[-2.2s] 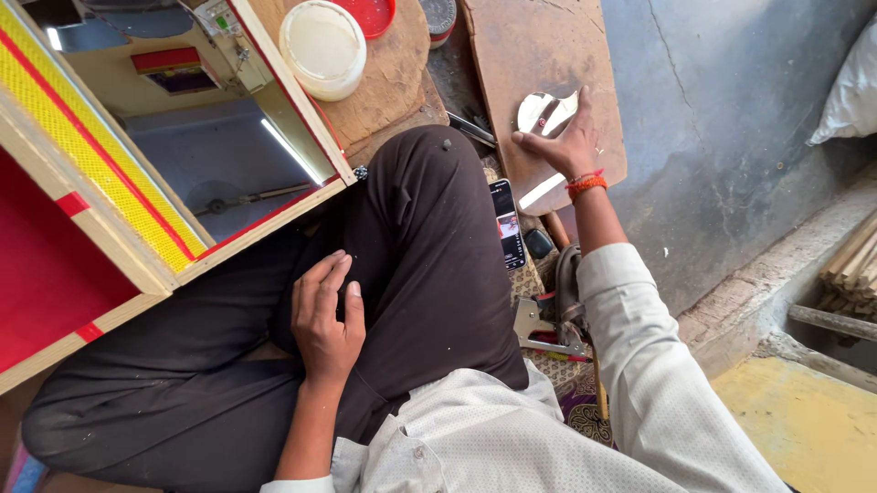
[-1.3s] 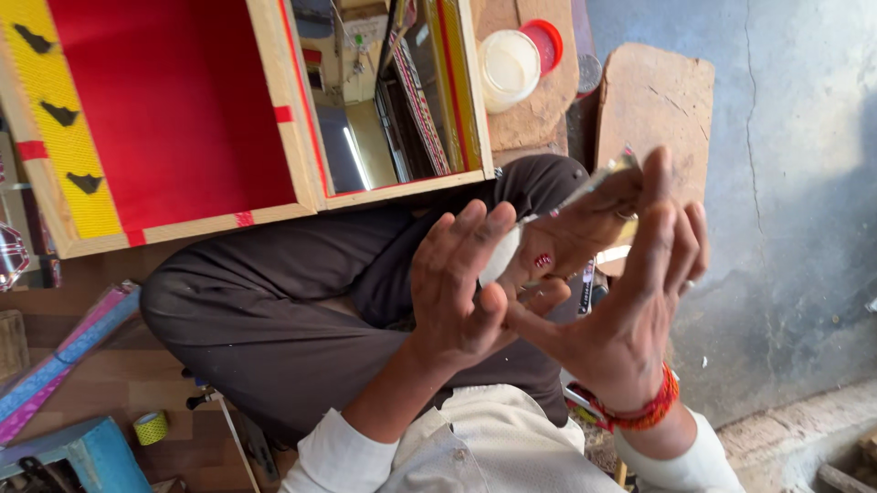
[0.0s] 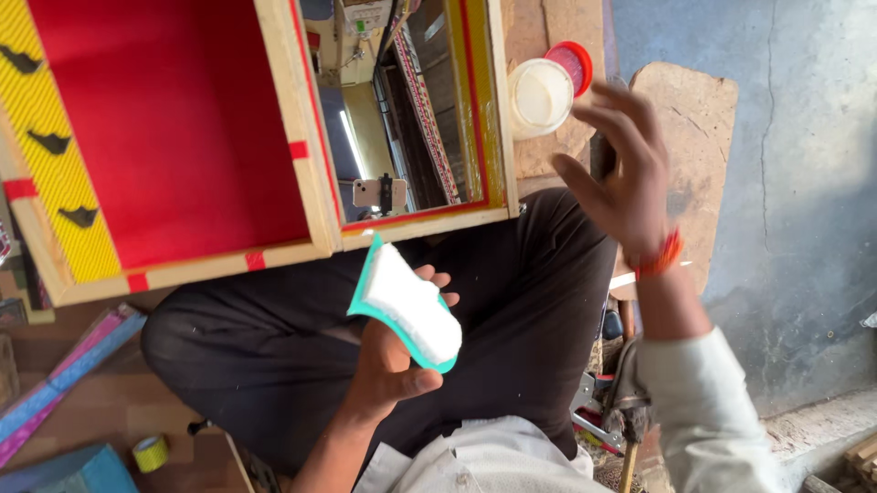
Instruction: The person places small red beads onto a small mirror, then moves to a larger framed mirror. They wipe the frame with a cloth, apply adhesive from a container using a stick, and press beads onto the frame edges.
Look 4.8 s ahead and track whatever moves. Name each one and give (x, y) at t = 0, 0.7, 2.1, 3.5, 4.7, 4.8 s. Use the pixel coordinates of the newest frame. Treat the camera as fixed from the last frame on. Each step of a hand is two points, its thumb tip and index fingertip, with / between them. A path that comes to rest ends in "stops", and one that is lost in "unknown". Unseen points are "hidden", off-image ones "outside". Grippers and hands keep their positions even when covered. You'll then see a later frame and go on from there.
small shaped mirror with teal and white foam backing: (407, 304) (433, 238) (463, 330) (416, 269) (425, 302) (428, 306)
left hand: (431, 377)/(426, 271) (435, 307)/(455, 218) (413, 415)/(507, 290) (380, 333)/(460, 244) (383, 377)/(462, 264) (384, 379)/(464, 261)
right hand: (547, 162)/(569, 114) (535, 145)/(547, 98) (554, 351)/(510, 263) (522, 142)/(537, 85) (525, 419)/(481, 356) (522, 396)/(481, 324)

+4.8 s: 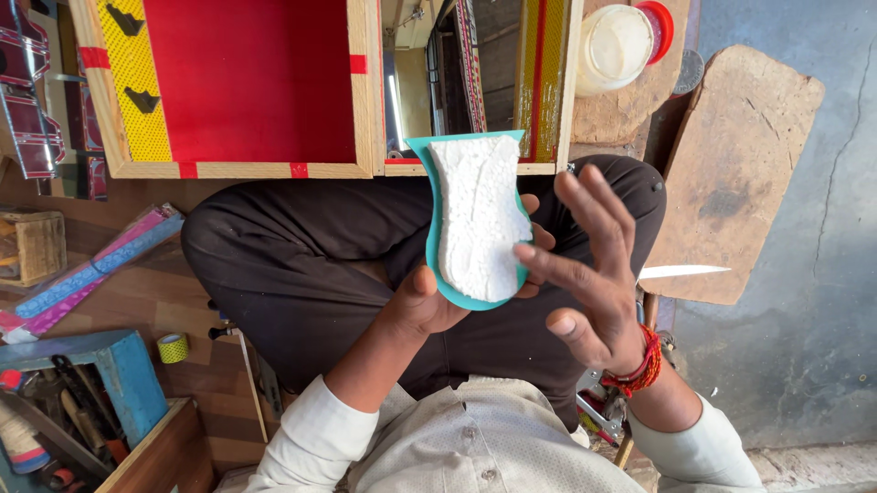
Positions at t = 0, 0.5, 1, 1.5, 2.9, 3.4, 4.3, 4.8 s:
small shaped mirror with teal and white foam backing: (474, 219) (477, 224) (473, 225) (464, 231) (452, 224) (446, 228) (448, 241) (443, 235)
left hand: (422, 274)/(514, 188) (425, 281)/(513, 195) (415, 289)/(510, 203) (404, 298)/(515, 207) (400, 307)/(508, 196) (410, 327)/(475, 186) (426, 351)/(485, 200) (421, 346)/(488, 201)
right hand: (558, 316)/(524, 248) (560, 327)/(524, 233) (505, 384)/(483, 249) (568, 424)/(494, 257) (576, 440)/(511, 299) (453, 415)/(488, 256) (512, 413)/(465, 257) (473, 451)/(444, 274)

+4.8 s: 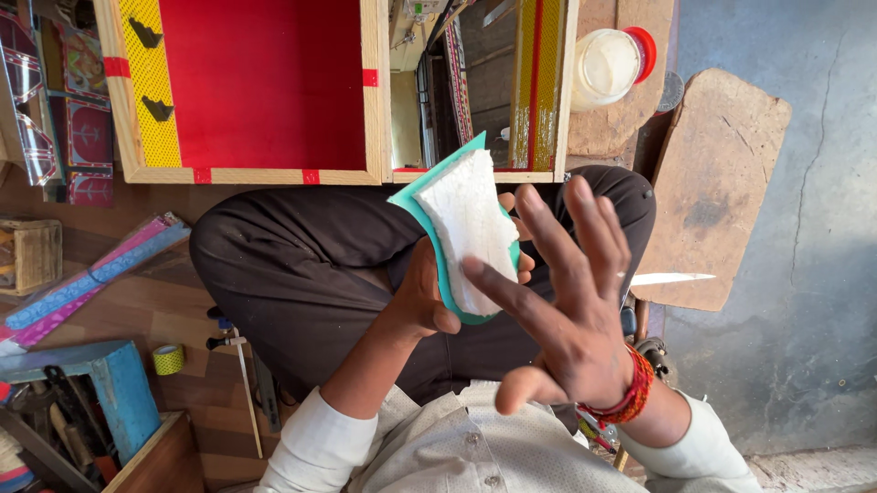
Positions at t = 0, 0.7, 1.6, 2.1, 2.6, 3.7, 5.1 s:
small shaped mirror with teal and white foam backing: (465, 227) (455, 229) (448, 229) (466, 232) (478, 200) (569, 237) (655, 250)
left hand: (450, 325)/(502, 199) (479, 334)/(482, 175) (457, 333)/(488, 179) (479, 341)/(501, 180) (503, 271)/(513, 155) (572, 337)/(604, 203) (641, 321)/(593, 173)
right hand: (506, 413)/(469, 260) (598, 434)/(517, 283) (693, 389)/(562, 287) (641, 391)/(525, 291) (767, 338)/(625, 264) (794, 284)/(659, 257) (697, 295)/(731, 150)

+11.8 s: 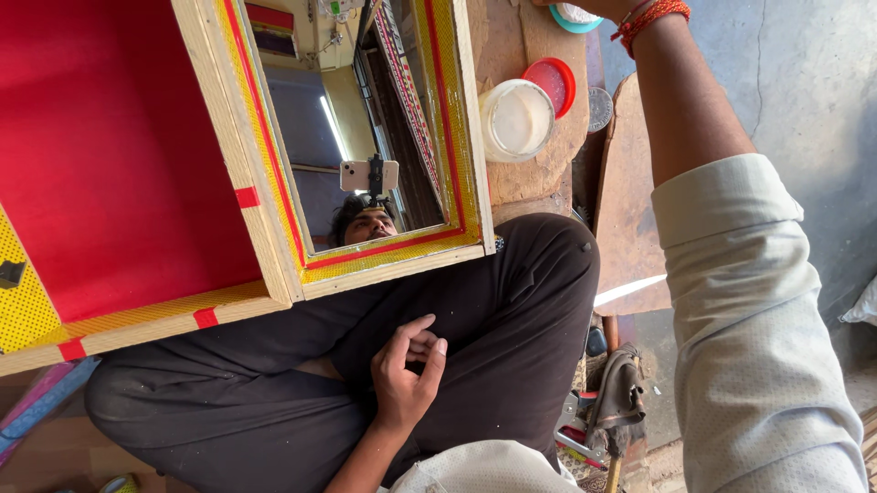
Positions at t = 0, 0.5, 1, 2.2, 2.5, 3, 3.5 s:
small shaped mirror with teal and white foam backing: hidden hidden (660, 68) (185, 360) (142, 333) (304, 376) (468, 371)
left hand: (442, 341)/(434, 318) (441, 340)/(433, 318) (444, 351)/(435, 326) (393, 396)/(386, 367) (385, 400)/(378, 371) (385, 400)/(381, 367) (398, 398)/(393, 363)

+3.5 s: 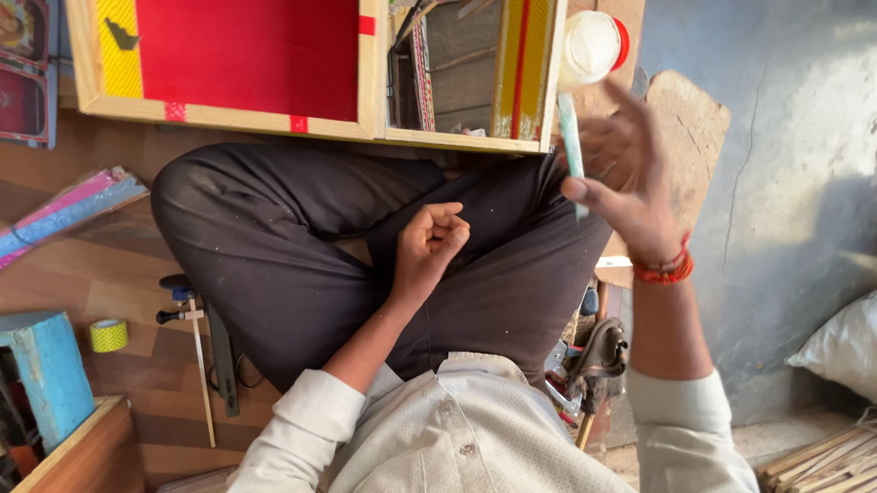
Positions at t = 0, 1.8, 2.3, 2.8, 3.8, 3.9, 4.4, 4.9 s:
small shaped mirror with teal and white foam backing: (571, 151) (124, 244) (113, 256) (118, 261) (137, 255) (175, 267) (416, 298) (214, 483)
red jar lid: (619, 42) hidden hidden hidden (591, 42) stops
left hand: (464, 228)/(460, 206) (0, 275)/(78, 113) (18, 304)/(62, 126) (43, 315)/(65, 138) (50, 300)/(74, 132) (80, 278)/(145, 143) (399, 255)/(429, 214) (263, 363)/(323, 314)

